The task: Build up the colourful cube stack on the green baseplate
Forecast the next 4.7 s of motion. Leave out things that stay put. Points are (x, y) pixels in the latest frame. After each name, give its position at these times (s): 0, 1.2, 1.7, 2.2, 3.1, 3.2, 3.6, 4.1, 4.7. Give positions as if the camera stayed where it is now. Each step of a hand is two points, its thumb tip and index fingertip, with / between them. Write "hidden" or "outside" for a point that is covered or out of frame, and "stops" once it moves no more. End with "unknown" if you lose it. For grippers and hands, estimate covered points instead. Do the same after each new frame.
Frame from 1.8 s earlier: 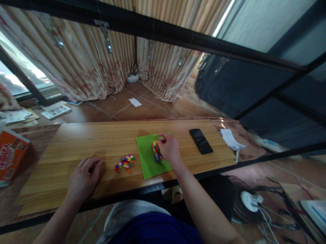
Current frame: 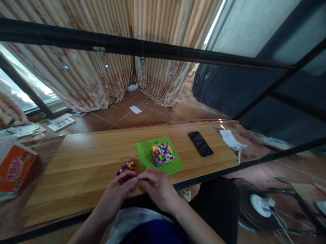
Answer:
small orange brick: (129, 177) (129, 177) (129, 177) (129, 177) (134, 171) (143, 165) (160, 146) (158, 147) (157, 145)
left hand: (136, 179)/(137, 177) (121, 171)/(121, 169) stops
right hand: (138, 180)/(134, 182) (158, 148)/(154, 148) (159, 148)/(155, 144) (150, 153)/(146, 154) (135, 172)/(133, 175) (144, 164)/(141, 166) (161, 147)/(158, 148) stops

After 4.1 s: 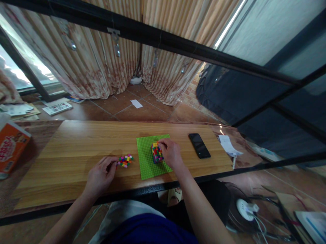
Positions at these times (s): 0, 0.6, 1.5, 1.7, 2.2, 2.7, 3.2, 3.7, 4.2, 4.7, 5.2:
small green brick: (132, 159) (132, 159) (132, 159) (132, 159) (132, 159) (134, 158) (136, 157) (139, 155) (161, 144) stops
right hand: (160, 144)/(156, 144) (160, 144)/(156, 144) (160, 143)/(158, 142) (160, 143)/(158, 142) (144, 154)/(139, 155) (130, 164)/(125, 162) (129, 163)/(123, 163) (142, 156)/(136, 156) (163, 145)/(159, 145) stops

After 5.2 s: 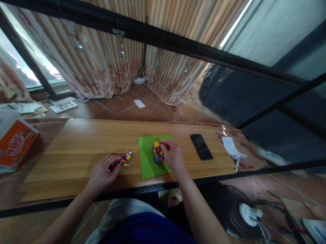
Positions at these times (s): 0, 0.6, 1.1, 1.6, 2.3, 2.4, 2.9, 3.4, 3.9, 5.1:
small pink brick: (128, 165) (128, 165) (128, 165) (128, 165) (128, 165) (128, 165) hidden hidden hidden (163, 142)
right hand: (162, 145)/(158, 143) (163, 145)/(160, 140) (164, 141)/(161, 139) (161, 142)/(158, 142) (162, 142)/(159, 141) (165, 141)/(161, 140) (130, 169)/(127, 168) (129, 166)/(127, 167) (126, 164)/(124, 165) (164, 143)/(161, 142)

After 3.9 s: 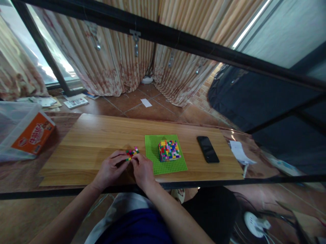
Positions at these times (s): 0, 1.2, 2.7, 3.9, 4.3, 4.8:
right hand: (133, 160)/(130, 161) (171, 142)/(167, 141) (169, 142)/(168, 139) (164, 146)/(160, 144) (129, 157)/(126, 154) (128, 154)/(124, 155)

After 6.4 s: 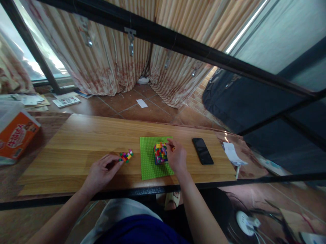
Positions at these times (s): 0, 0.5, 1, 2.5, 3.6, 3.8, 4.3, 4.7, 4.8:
small green brick: (120, 160) (120, 160) (120, 160) (142, 156) (166, 146) hidden hidden hidden hidden
right hand: (169, 145)/(166, 140) (166, 142)/(165, 140) (165, 141)/(163, 140) (144, 157)/(140, 156) (166, 147)/(164, 145) (168, 145)/(166, 144) (165, 144)/(165, 144) (165, 143)/(165, 143) (169, 143)/(167, 143)

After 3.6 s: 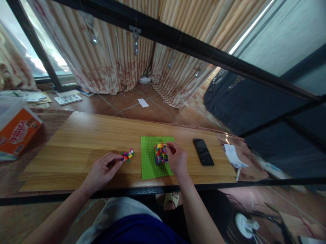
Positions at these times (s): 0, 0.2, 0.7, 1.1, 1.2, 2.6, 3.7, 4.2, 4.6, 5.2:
small green brick: (129, 160) (129, 160) (129, 160) (129, 160) (129, 160) (159, 152) (167, 144) hidden hidden hidden
right hand: (168, 147)/(165, 144) (169, 145)/(167, 144) (166, 143)/(166, 143) (166, 143)/(166, 143) (170, 143)/(168, 143) (162, 157)/(156, 153) (170, 145)/(167, 143) (167, 143)/(167, 143) (167, 144)/(166, 143) (126, 162)/(120, 157)

